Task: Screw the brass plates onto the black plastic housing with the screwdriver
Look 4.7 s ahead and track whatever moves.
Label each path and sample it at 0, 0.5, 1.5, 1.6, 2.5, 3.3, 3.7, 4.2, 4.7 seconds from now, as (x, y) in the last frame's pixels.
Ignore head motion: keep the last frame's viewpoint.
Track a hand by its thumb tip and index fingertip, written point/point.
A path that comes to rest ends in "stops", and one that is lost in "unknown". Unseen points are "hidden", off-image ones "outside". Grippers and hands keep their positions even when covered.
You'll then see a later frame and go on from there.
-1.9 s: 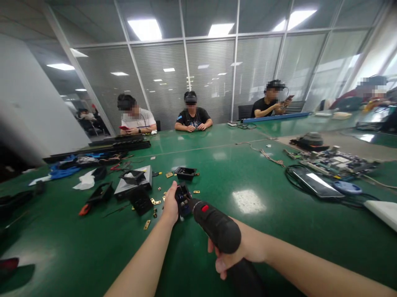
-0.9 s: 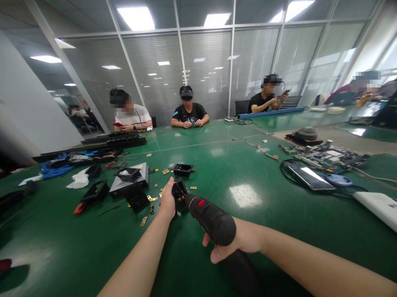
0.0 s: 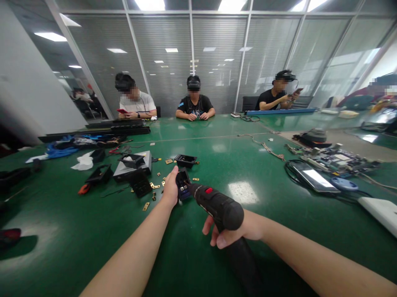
black cordless screwdriver with red switch: (223, 210) (222, 211) (222, 212) (222, 212) (222, 211) (218, 218) (220, 215) (221, 215) (223, 214)
right hand: (216, 261)/(201, 228) (216, 264)/(204, 233) (215, 265)/(206, 235) (215, 265)/(206, 236) (213, 263)/(207, 237) (214, 273)/(212, 241) (216, 271)/(211, 240) stops

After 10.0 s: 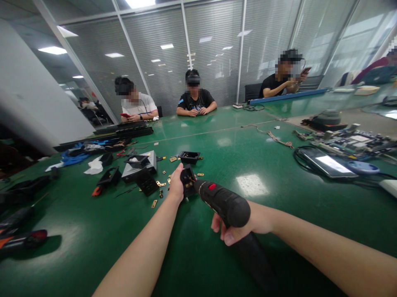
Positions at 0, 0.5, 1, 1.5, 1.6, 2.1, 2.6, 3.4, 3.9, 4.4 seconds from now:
black cordless screwdriver with red switch: (229, 206) (223, 212) (225, 210) stops

